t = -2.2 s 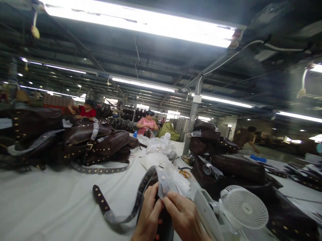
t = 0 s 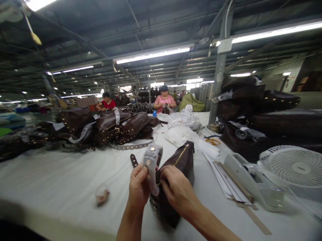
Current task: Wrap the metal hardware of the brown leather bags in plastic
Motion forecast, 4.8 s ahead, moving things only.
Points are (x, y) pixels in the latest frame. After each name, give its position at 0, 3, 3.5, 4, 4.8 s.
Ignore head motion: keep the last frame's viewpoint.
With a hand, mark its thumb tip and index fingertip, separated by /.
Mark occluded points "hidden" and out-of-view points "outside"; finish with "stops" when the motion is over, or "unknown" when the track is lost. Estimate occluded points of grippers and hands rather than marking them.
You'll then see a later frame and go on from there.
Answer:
brown leather bag with gold zipper: (174, 181) (189, 169) (180, 152) (188, 184) (202, 193)
long clear plastic strap sleeve: (151, 162) (150, 155) (131, 154) (163, 177) (205, 183)
left hand: (146, 167)/(151, 168) (90, 103)/(95, 105) (86, 113)/(92, 114) (117, 131)/(114, 124) (195, 171)/(205, 171)

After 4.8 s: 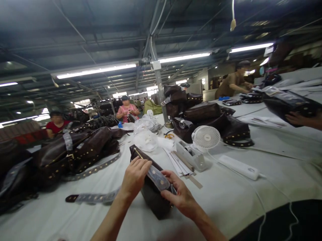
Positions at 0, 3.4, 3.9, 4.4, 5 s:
brown leather bag with gold zipper: (152, 184) hidden hidden (133, 191) (121, 199)
long clear plastic strap sleeve: (153, 175) hidden hidden hidden (105, 159)

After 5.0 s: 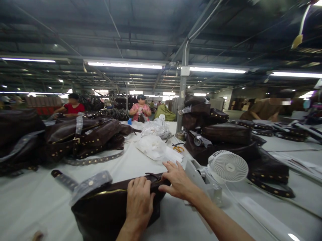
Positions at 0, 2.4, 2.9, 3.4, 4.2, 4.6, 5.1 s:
brown leather bag with gold zipper: (113, 209) (130, 179) stops
small clear plastic pouch: hidden hidden (161, 148) (170, 165) (156, 212) (152, 216) (152, 221)
right hand: (160, 188)/(162, 183) (156, 155)/(156, 153) (159, 147)/(160, 150) (173, 156)/(178, 161) (157, 196)/(162, 202) (156, 195)/(160, 204) (151, 184)/(150, 189)

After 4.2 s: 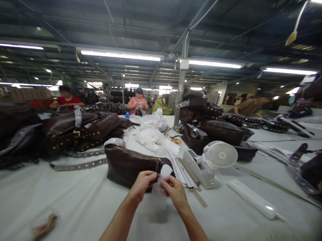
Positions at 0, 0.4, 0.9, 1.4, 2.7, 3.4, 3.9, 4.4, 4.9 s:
small clear plastic pouch: (159, 193) (156, 196) (157, 200) (153, 206) (150, 203) (155, 198) (153, 190) (157, 186) (167, 223)
left hand: (160, 173)/(160, 177) (159, 177)/(159, 182) (157, 187)/(157, 183) (153, 193)/(149, 177) (153, 189)/(147, 179) (154, 183)/(147, 177) (153, 174)/(151, 176) (160, 180)/(157, 182) (156, 177)/(155, 180)
right hand: (160, 180)/(164, 185) (159, 179)/(162, 187) (154, 170)/(153, 175) (154, 174)/(157, 179) (155, 173)/(155, 176) (155, 172)/(156, 176) (156, 171)/(158, 175) (156, 171)/(159, 177) (161, 194)/(160, 190)

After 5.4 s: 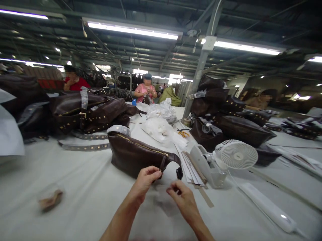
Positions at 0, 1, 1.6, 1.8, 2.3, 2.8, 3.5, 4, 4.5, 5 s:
brown leather bag with gold zipper: (136, 156) (136, 156) (136, 156) (136, 156) (136, 156) (130, 164) (127, 164) (130, 163) stops
small clear plastic pouch: (165, 194) (149, 185) (149, 190) (151, 193) (159, 182) (140, 197) (156, 184) (150, 180) (151, 173) (148, 171)
left hand: (163, 173)/(162, 175) (153, 182)/(150, 174) (151, 182)/(145, 169) (153, 182)/(147, 169) (162, 174)/(156, 167) (146, 187)/(140, 180) (154, 173)/(153, 178) (154, 168)/(151, 169) (152, 176)/(153, 178) (148, 174)/(147, 171)
right hand: (168, 190)/(170, 193) (161, 168)/(159, 169) (160, 167)/(159, 166) (159, 166)/(159, 167) (160, 167)/(160, 172) (159, 179)/(153, 167) (162, 185)/(154, 172) (157, 169)/(155, 171) (155, 171)/(153, 171) (155, 166)/(154, 169)

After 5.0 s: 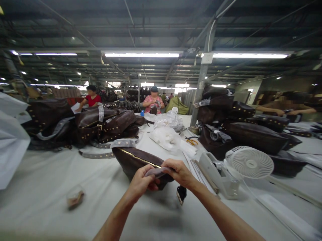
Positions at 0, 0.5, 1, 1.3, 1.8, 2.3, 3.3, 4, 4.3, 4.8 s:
small clear plastic pouch: (157, 172) (160, 177) (160, 173) (159, 172) (158, 168) (160, 167) (163, 171) (163, 169) (162, 171) (160, 169)
left hand: (157, 176)/(156, 174) (153, 178)/(158, 178) (158, 175)/(160, 180) (157, 173)/(154, 176) (150, 168)/(152, 168) (152, 165)/(153, 169) (170, 171)/(166, 176) (163, 172)/(165, 169) (161, 174)/(159, 170) (153, 173)/(151, 171)
right hand: (163, 169)/(162, 173) (167, 180)/(164, 180) (164, 172)/(164, 175) (164, 171)/(163, 174) (166, 169)/(164, 174) (166, 167)/(161, 168) (166, 170)/(159, 156) (167, 172)/(162, 169) (166, 170)/(165, 174) (167, 169)/(169, 175)

